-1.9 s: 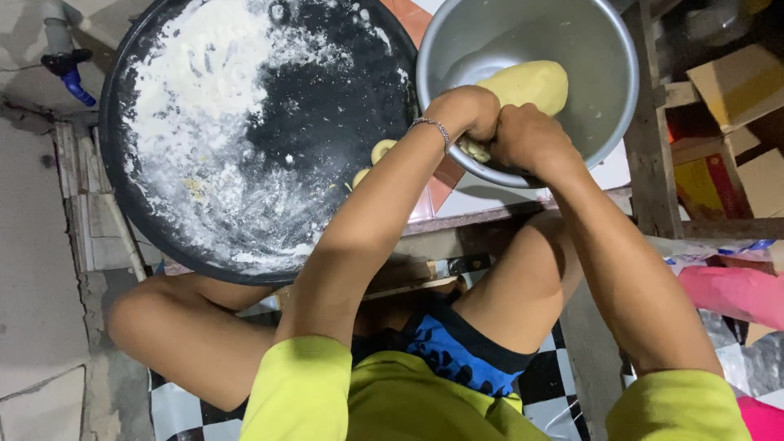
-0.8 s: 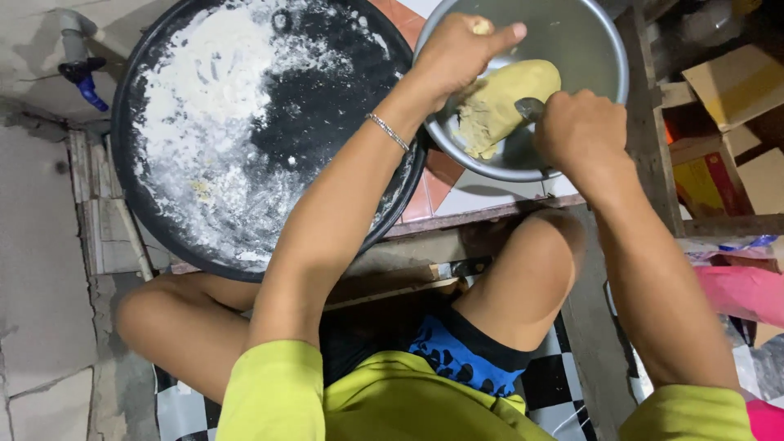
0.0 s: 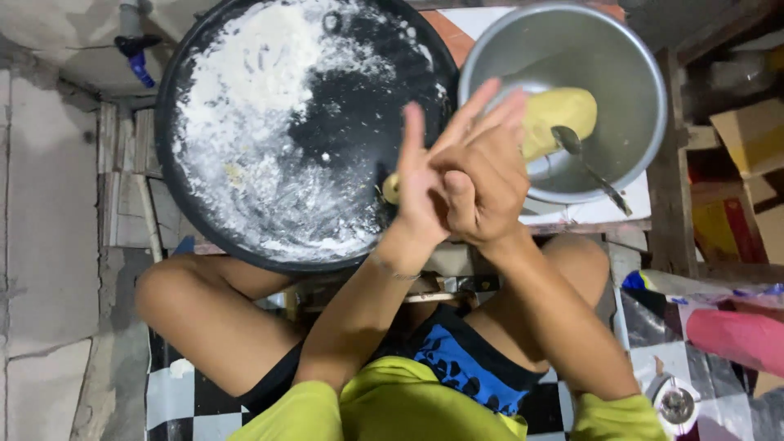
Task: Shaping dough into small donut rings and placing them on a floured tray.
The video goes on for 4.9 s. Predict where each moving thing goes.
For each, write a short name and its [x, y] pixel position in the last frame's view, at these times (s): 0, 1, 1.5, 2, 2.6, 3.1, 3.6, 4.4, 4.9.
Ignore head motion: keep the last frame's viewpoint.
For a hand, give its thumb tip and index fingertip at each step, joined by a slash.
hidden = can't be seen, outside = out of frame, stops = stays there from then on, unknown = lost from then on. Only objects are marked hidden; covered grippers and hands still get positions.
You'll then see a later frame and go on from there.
small piece of dough: hidden [333, 234] [340, 246] [348, 261] hidden hidden [330, 260] [346, 256] [324, 258]
left hand: [405, 108]/[495, 81] [278, 221]/[348, 196] [286, 220]/[333, 181] [270, 217]/[328, 187] [251, 217]/[314, 184] [303, 207]/[352, 210] [261, 215]/[337, 200] [296, 215]/[346, 192] [247, 224]/[300, 188]
right hand: [447, 171]/[433, 165] [336, 198]/[317, 159] [345, 210]/[318, 204] [335, 259]/[322, 264] [352, 292]/[291, 252] [329, 209]/[304, 175] [337, 224]/[299, 198] [341, 211]/[317, 188] [330, 266]/[286, 238]

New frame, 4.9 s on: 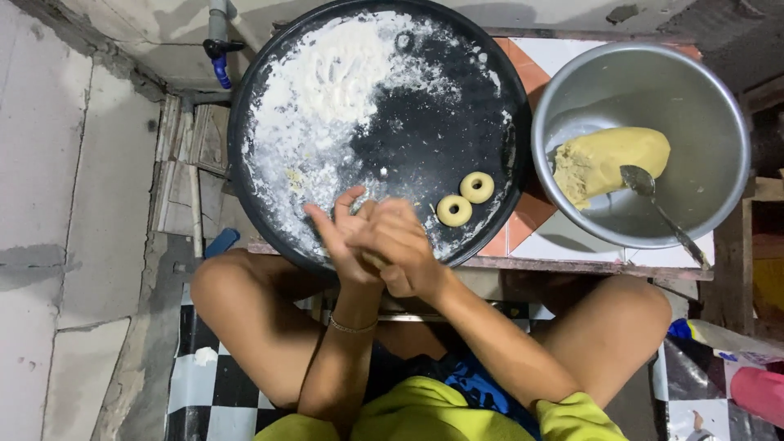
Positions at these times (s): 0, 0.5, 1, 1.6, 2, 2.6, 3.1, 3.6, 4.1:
small piece of dough: [375, 261] [384, 269] [393, 277] [395, 273] [396, 271] [399, 273] [402, 275] [390, 286] [376, 244]
left hand: [305, 218]/[356, 189] [359, 205]/[402, 182] [324, 214]/[383, 187] [337, 218]/[382, 245] [338, 216]/[400, 196] [326, 223]/[385, 200] [344, 250]/[394, 208] [343, 206]/[409, 191] [390, 251]/[376, 219]
right hand: [387, 270]/[344, 237] [359, 238]/[361, 202] [413, 268]/[370, 264] [362, 240]/[356, 222] [454, 238]/[381, 249] [393, 263]/[377, 272] [381, 212]/[386, 181] [392, 265]/[370, 269] [377, 233]/[359, 202]

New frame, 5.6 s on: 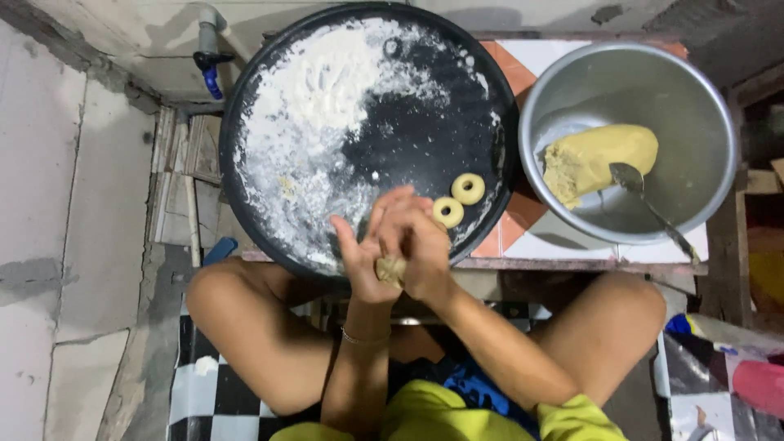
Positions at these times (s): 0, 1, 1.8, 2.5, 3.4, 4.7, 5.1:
small piece of dough: [391, 268] [384, 254] [396, 254] [393, 257] [383, 255] [394, 268] [382, 261]
left hand: [327, 218]/[404, 186] [337, 225]/[383, 197] [345, 239]/[382, 194] [331, 223]/[387, 183] [324, 232]/[386, 200] [322, 217]/[378, 181] [322, 245]/[389, 208]
right hand: [408, 245]/[378, 252] [399, 214]/[372, 192] [412, 207]/[380, 186] [402, 234]/[352, 209] [392, 209]/[365, 187] [380, 264]/[373, 268] [371, 216]/[368, 189]

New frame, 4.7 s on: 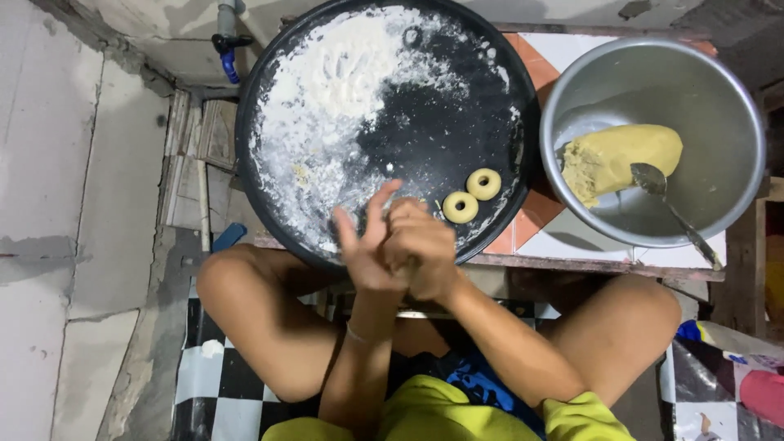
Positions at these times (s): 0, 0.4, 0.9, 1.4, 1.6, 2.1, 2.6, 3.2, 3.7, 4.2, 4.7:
small piece of dough: [405, 266] [393, 258] [403, 256] [377, 254] [401, 269] [395, 264] [389, 259] [410, 265] [373, 256] [395, 263] [373, 269]
left hand: [334, 212]/[391, 178] [334, 240]/[401, 205] [337, 217]/[382, 197] [386, 244]/[339, 217] [317, 212]/[380, 180] [375, 245]/[341, 219] [336, 218]/[393, 177] [337, 208]/[401, 177] [308, 218]/[370, 184] [333, 213]/[394, 182] [315, 229]/[378, 202]
right hand: [393, 261]/[385, 264] [385, 212]/[382, 186] [411, 231]/[391, 241] [353, 243]/[348, 220] [411, 270]/[371, 261] [371, 240]/[357, 200] [409, 243]/[378, 227] [389, 257]/[382, 266] [369, 255]/[348, 223] [413, 244]/[375, 232] [377, 253]/[360, 237]

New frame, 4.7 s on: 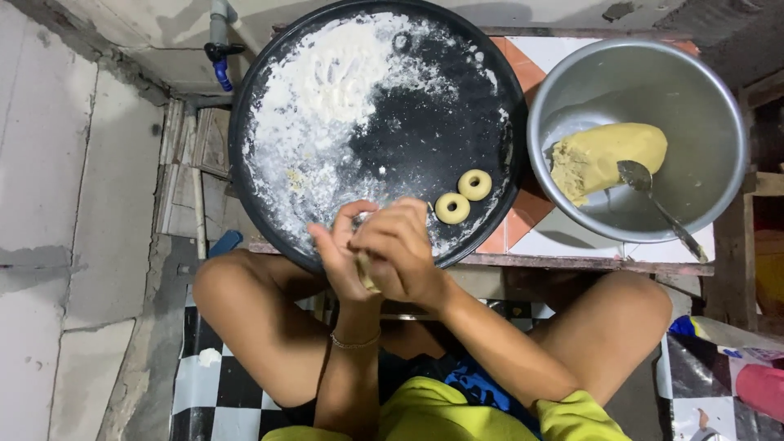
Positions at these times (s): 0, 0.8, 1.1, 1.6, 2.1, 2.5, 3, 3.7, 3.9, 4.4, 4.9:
small piece of dough: [366, 272] [391, 263] [401, 260] [378, 268] [397, 274] hidden hidden [385, 262] [387, 279] [380, 267] [376, 269]
left hand: [308, 233]/[370, 206] [313, 243]/[373, 214] [345, 220]/[399, 181] [297, 231]/[356, 208] [347, 253]/[394, 199] [301, 229]/[357, 191] [326, 241]/[389, 220] [333, 242]/[374, 189] [315, 261]/[378, 228] [330, 226]/[391, 188] [295, 241]/[355, 210]
right hand: [369, 256]/[352, 241] [352, 284]/[337, 244] [455, 243]/[387, 234] [404, 289]/[345, 251] [391, 220]/[374, 186] [376, 268]/[357, 269] [359, 243]/[357, 188] [418, 228]/[371, 207] [395, 224]/[364, 200] [419, 243]/[367, 224] [376, 279]/[339, 255]

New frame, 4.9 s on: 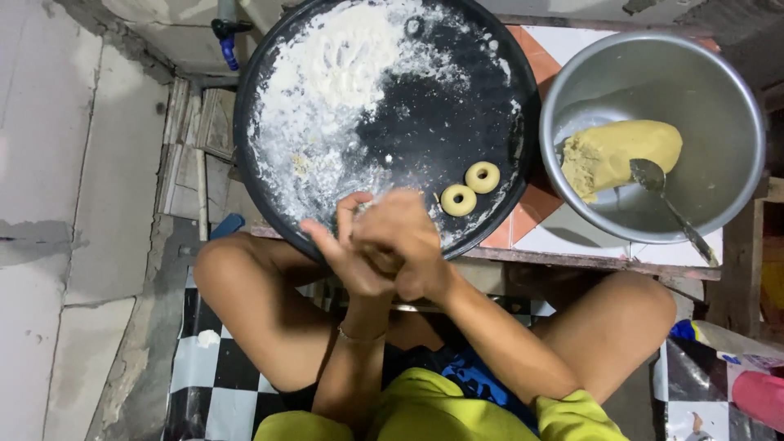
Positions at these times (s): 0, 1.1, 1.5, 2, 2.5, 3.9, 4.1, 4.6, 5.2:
small piece of dough: [385, 262] [401, 258] [397, 256] [391, 254] [409, 254] [390, 256] [393, 261] [396, 256] [400, 250]
left hand: [303, 230]/[364, 202] [340, 212]/[397, 189] [324, 224]/[381, 207] [341, 223]/[393, 172] [305, 218]/[366, 176] [335, 218]/[379, 204] [331, 197]/[399, 169] [328, 233]/[403, 188] [341, 213]/[395, 171]
right hand: [387, 273]/[349, 247] [382, 241]/[381, 227] [374, 242]/[345, 217] [406, 229]/[382, 211] [406, 243]/[370, 236] [386, 238]/[363, 239] [413, 239]/[389, 260] [381, 214]/[379, 166] [411, 212]/[386, 215]

